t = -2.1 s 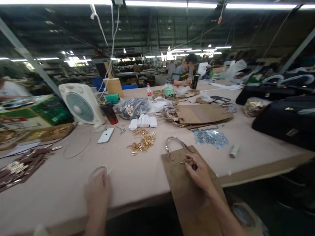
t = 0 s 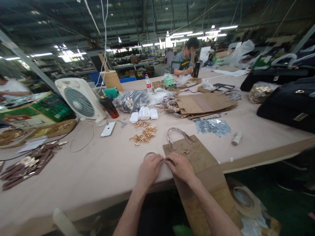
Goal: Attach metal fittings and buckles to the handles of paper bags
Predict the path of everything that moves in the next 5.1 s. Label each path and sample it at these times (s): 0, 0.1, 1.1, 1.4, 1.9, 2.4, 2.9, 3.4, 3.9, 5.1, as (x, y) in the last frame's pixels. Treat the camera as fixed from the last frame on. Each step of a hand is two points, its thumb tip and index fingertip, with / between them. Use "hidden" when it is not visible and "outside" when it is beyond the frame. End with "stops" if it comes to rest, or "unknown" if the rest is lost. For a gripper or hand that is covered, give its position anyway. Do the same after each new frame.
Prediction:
thin white tape roll: (151, 159) (151, 160) hidden hidden hidden (108, 162) stops
gold twist-lock clasp: (185, 151) (185, 151) (185, 151) (185, 151) (185, 151) (185, 151) (183, 148) (182, 144) stops
left hand: (162, 161)/(165, 160) (163, 162)/(165, 161) (157, 158)/(158, 159) (138, 159)/(140, 155) (120, 159)/(121, 148) (168, 152)/(167, 143) (185, 145)/(183, 144) (182, 145)/(181, 142) (185, 147)/(184, 144) (181, 144)/(182, 141)
right hand: (167, 161)/(165, 162) (166, 161)/(166, 162) (170, 158)/(169, 161) (192, 145)/(191, 146) (197, 143)/(196, 144) (197, 143)/(196, 144) (196, 143)/(195, 144) (193, 143)/(191, 144) (190, 143)/(187, 143) (192, 141)/(190, 143)

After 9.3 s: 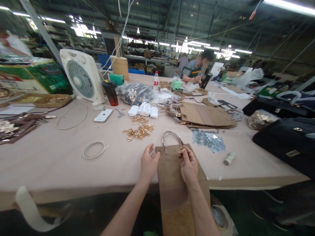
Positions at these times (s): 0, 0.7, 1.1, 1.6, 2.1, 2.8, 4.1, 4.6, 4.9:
left hand: (159, 152)/(154, 144) (169, 145)/(177, 149) stops
right hand: (185, 151)/(184, 148) (191, 153)/(189, 148) (187, 150)/(187, 144) (185, 150)/(183, 147) (184, 151)/(181, 147) (183, 151)/(180, 145) (182, 152)/(178, 148) stops

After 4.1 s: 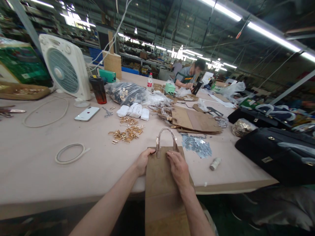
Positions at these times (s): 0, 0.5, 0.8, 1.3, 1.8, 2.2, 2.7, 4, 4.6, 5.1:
brown bag panel with handle: (167, 195) (168, 196) (168, 196) (169, 197) (168, 198) (169, 200) (170, 200) (168, 186) (166, 179) (166, 192)
small gold loop fitting: hidden hidden hidden hidden hidden hidden hidden hidden (135, 136) (148, 134)
left hand: (156, 151)/(163, 154) (157, 151)/(164, 154) (156, 151)/(163, 154) (157, 152)/(163, 154) (157, 152)/(162, 155) (157, 152)/(160, 153) (160, 161)/(154, 147) (149, 150)/(153, 153) (147, 151)/(155, 150) (149, 151)/(155, 150)
right hand: (171, 158)/(167, 153) (170, 158)/(166, 153) (170, 158)/(165, 153) (172, 167)/(164, 154) (171, 171)/(166, 156) (171, 171)/(165, 157) (170, 170)/(166, 157) (150, 149)/(149, 144) (136, 136)/(135, 137) (150, 135)/(151, 134)

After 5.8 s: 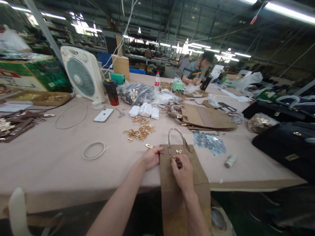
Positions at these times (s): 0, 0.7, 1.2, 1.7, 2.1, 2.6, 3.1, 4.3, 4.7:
brown bag panel with handle: (183, 193) (184, 193) (183, 192) (184, 192) (184, 191) (184, 190) (184, 191) (181, 175) (180, 174)
small gold loop fitting: (175, 158) (174, 156) (172, 148) (169, 151) (169, 152) (168, 151) (166, 151) hidden hidden
left hand: (164, 149)/(168, 147) (164, 150)/(169, 146) (164, 150)/(169, 145) (165, 150)/(169, 146) (164, 151)/(169, 145) (165, 151)/(169, 145) (165, 152)/(169, 146) (156, 140)/(162, 142) (156, 140)/(162, 142)
right hand: (174, 159)/(173, 158) (176, 160)/(175, 159) (173, 152)/(172, 148) (171, 154)/(170, 152) (170, 155)/(170, 152) (170, 155)/(168, 151) (168, 154)/(166, 151) (142, 139)/(139, 140) (142, 141)/(140, 141)

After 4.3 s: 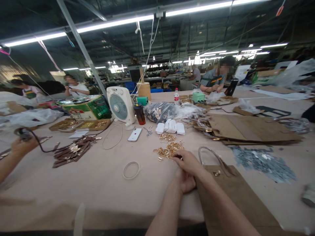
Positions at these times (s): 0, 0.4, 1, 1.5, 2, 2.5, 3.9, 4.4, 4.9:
brown bag panel with handle: (232, 208) (230, 206) (235, 218) (239, 230) outside hidden (234, 229) (234, 226) (229, 223)
small gold loop fitting: hidden (169, 157) (186, 152) (254, 182) (249, 186) (247, 184) (236, 170) (233, 170) (231, 169)
right hand: (175, 158)/(172, 159) (174, 160)/(172, 160) (186, 155)/(186, 149) (256, 186)/(256, 187) (252, 189)/(251, 188) (252, 188)/(247, 185) (238, 172)/(235, 170) (236, 173)/(233, 170) (233, 172)/(230, 169)

